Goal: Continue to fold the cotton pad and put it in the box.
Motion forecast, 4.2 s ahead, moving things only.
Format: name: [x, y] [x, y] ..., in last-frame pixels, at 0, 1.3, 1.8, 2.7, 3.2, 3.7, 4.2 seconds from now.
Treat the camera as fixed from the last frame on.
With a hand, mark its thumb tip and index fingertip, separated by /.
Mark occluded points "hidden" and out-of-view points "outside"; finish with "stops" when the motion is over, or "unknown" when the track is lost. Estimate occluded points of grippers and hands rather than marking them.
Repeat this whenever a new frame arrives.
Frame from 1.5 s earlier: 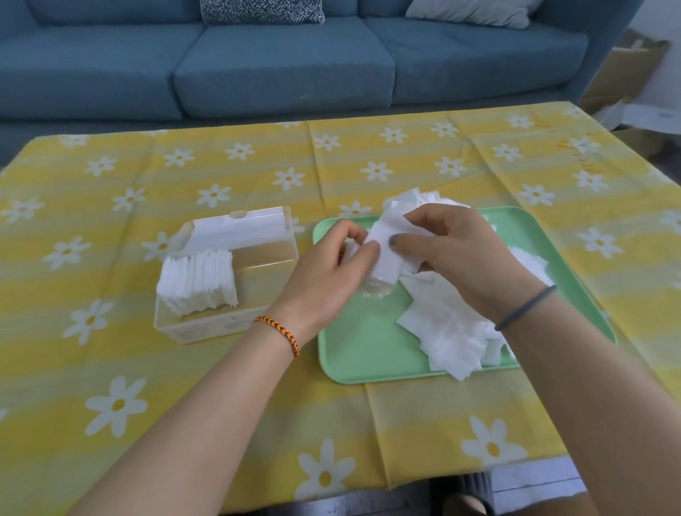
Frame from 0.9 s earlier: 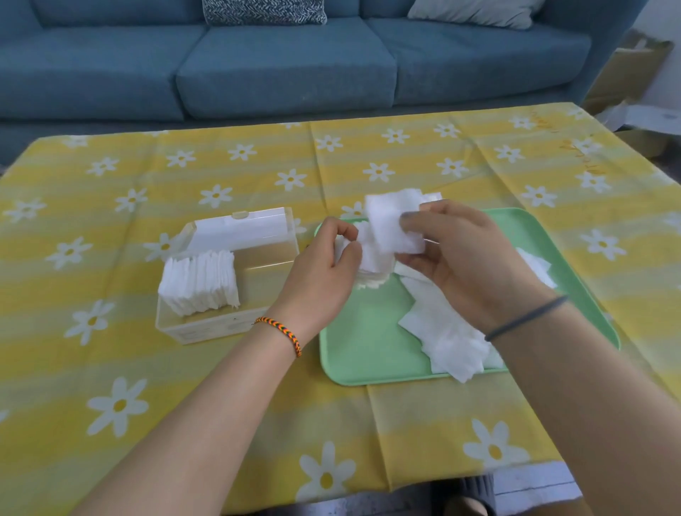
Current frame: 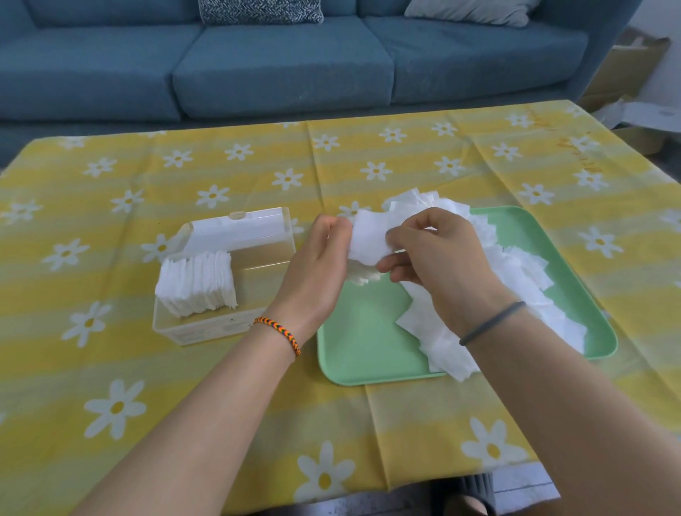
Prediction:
stack of white cotton pads: [365, 253] [361, 240] [322, 232] [233, 271] [230, 273] [229, 267] [239, 267]
left hand: [345, 219]/[352, 238] [343, 236]/[332, 230] [317, 223]/[303, 216] [224, 265]/[183, 245] [229, 297]/[193, 239] [248, 298]/[210, 247] [247, 293]/[234, 240]
right hand: [396, 239]/[400, 236] [364, 212]/[387, 202] [318, 214]/[324, 222] [242, 251]/[270, 209] [224, 229]/[249, 230] [217, 207]/[232, 228] [235, 205]/[232, 233]

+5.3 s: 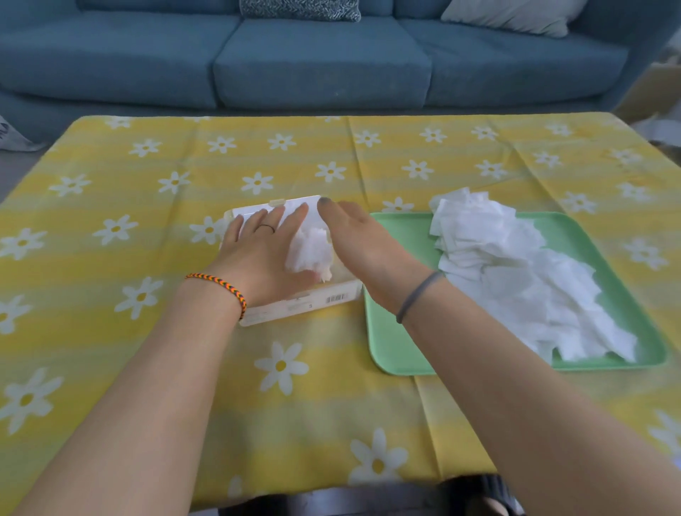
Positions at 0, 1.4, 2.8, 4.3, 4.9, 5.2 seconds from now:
stack of white cotton pads: hidden [479, 272] [462, 262] [463, 280] [457, 276] [458, 268]
white cotton pad: hidden hidden hidden [495, 275] [474, 266] [515, 249]
left hand: [321, 269]/[304, 200] [475, 267]/[470, 267] [441, 233]/[454, 243] [449, 254]/[473, 265] [443, 246]/[455, 255] [437, 243]/[452, 247]
right hand: [324, 198]/[332, 201] [502, 281]/[496, 262] [487, 275]/[481, 263] [511, 268]/[505, 257] [497, 269]/[496, 261] [532, 245]/[526, 234]

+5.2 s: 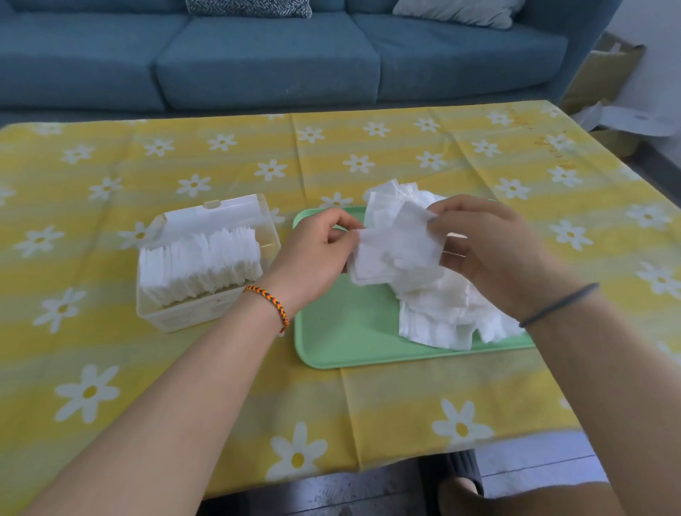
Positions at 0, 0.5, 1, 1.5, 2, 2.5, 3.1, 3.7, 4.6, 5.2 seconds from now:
stack of white cotton pads: [370, 259] [378, 265] [379, 261] [385, 253] [386, 267] [385, 268] [395, 263] [400, 259] stops
white cotton pad: [415, 236] [383, 254] hidden hidden hidden hidden hidden hidden hidden hidden
white cotton pad: hidden hidden hidden hidden [426, 277] [420, 271] [409, 252] [405, 252] hidden hidden
left hand: [350, 235]/[362, 238] [365, 238]/[373, 234] [376, 247]/[375, 237] [385, 260]/[375, 233] [368, 266]/[388, 252] [370, 275]/[396, 249] [389, 236]/[393, 247] [380, 239]/[374, 244] [394, 243]/[384, 237] [386, 262]/[400, 245]
right hand: [430, 232]/[422, 221] [393, 242]/[390, 227] [399, 200]/[381, 217] [417, 196]/[389, 217] [450, 282]/[426, 258] [434, 266]/[425, 261] [422, 245]/[417, 242] [425, 261]/[415, 246] [416, 248]/[415, 236] [463, 302]/[438, 280]

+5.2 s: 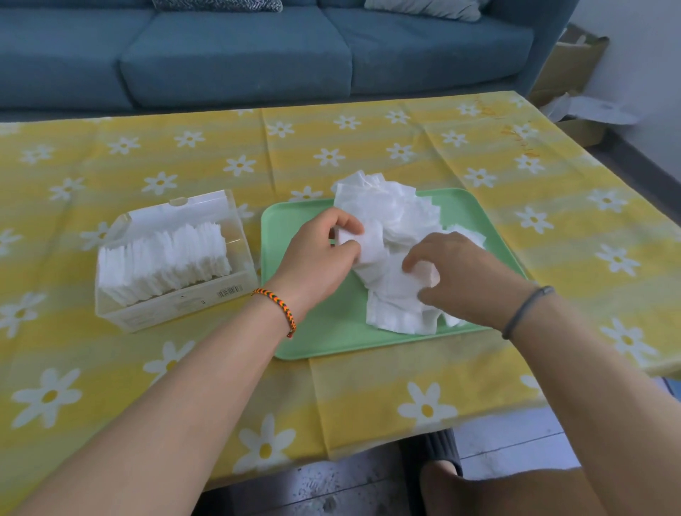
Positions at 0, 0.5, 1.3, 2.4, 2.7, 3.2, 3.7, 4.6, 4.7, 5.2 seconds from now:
stack of white cotton pads: [363, 243] [361, 247] [365, 252] [344, 230] [340, 231] [345, 233] [341, 231] [351, 247] [351, 247] [354, 234]
white cotton pad: [402, 282] [399, 271] [390, 246] [387, 243] [416, 207] [380, 230] [401, 210] [378, 222] [378, 222] [438, 186]
left hand: [350, 251]/[363, 233] [340, 258]/[365, 240] [370, 226]/[367, 248] [334, 219]/[329, 232] [331, 225]/[326, 214] [334, 198]/[337, 223] [326, 221]/[316, 209] [349, 221]/[345, 236] [348, 221]/[344, 236] [339, 219]/[337, 233]
right hand: [427, 288]/[404, 267] [416, 263]/[408, 263] [401, 235]/[392, 234] [396, 251]/[388, 241] [413, 224]/[408, 212] [367, 244]/[362, 227] [403, 222]/[399, 202] [399, 210]/[381, 217] [401, 211]/[381, 217] [454, 189]/[453, 175]

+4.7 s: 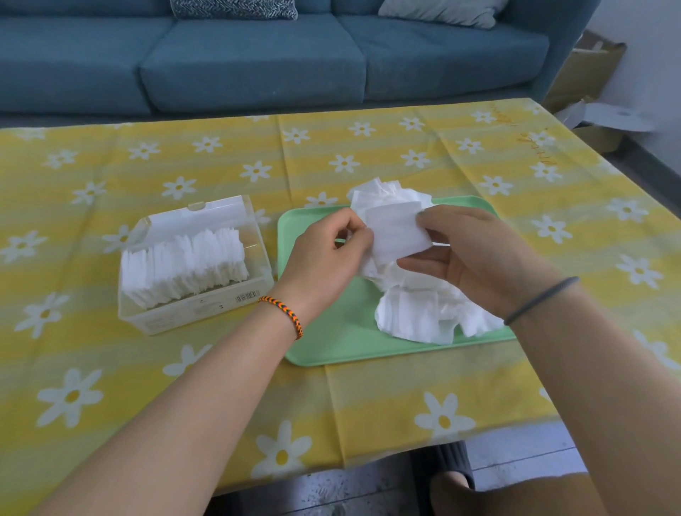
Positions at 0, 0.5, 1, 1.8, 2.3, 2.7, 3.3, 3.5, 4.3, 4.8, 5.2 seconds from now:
white cotton pad: [397, 231] [458, 196] [396, 233] [394, 240] [391, 266] [394, 259] [413, 229] [379, 236] hidden hidden hidden
left hand: [367, 230]/[362, 244] [357, 227]/[355, 241] [361, 228]/[361, 243] [363, 222]/[358, 247] [370, 228]/[364, 253] [365, 235]/[368, 258] [349, 222]/[353, 247] [350, 224]/[357, 245] [349, 239]/[365, 238] [364, 257]/[375, 236] [357, 260]/[376, 241]
right hand: [420, 221]/[400, 226] [474, 198]/[473, 185] [416, 229]/[412, 217] [402, 234]/[402, 221] [400, 255]/[389, 246] [396, 247]/[396, 231] [431, 229]/[425, 213] [399, 239]/[395, 223] [429, 289]/[405, 279] [433, 290]/[412, 286] [424, 297]/[417, 294]

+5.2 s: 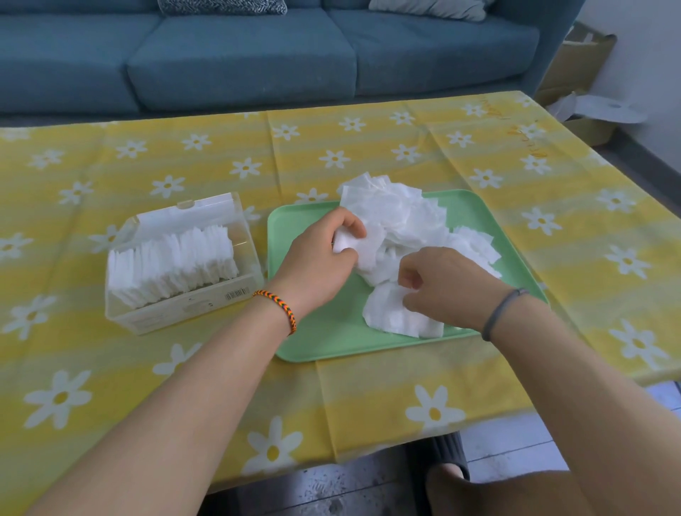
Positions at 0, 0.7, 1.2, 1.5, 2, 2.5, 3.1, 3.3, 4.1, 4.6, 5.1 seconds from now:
stack of white cotton pads: [359, 245] [370, 258] [365, 253] [365, 245] [367, 253] [357, 242] [339, 237] [339, 241] [352, 236] [338, 229] [331, 233]
white cotton pad: [404, 309] [391, 247] [384, 240] [417, 191] [372, 241] hidden hidden hidden hidden hidden hidden
white cotton pad: hidden [382, 307] [382, 307] [382, 307] [382, 307] [382, 307] [374, 287] [373, 237] [356, 234] hidden hidden
white cotton pad: hidden hidden hidden hidden hidden hidden hidden hidden hidden [375, 270] [376, 236]
left hand: [346, 255]/[365, 235] [370, 237]/[379, 248] [359, 240]/[371, 230] [333, 242]/[356, 235] [356, 229]/[370, 235] [343, 239]/[335, 222] [329, 250]/[340, 227] [338, 252]/[351, 224] [342, 231]/[341, 222] [321, 232]/[335, 220] [315, 244]/[338, 222]
right hand: [414, 291]/[406, 288] [401, 236]/[400, 225] [403, 219]/[399, 219] [436, 190]/[432, 177] [389, 227]/[382, 218] [402, 217]/[396, 206] [383, 273]/[375, 271] [386, 231]/[387, 223] [376, 228]/[375, 230] [386, 277]/[363, 263] [388, 223]/[375, 214]

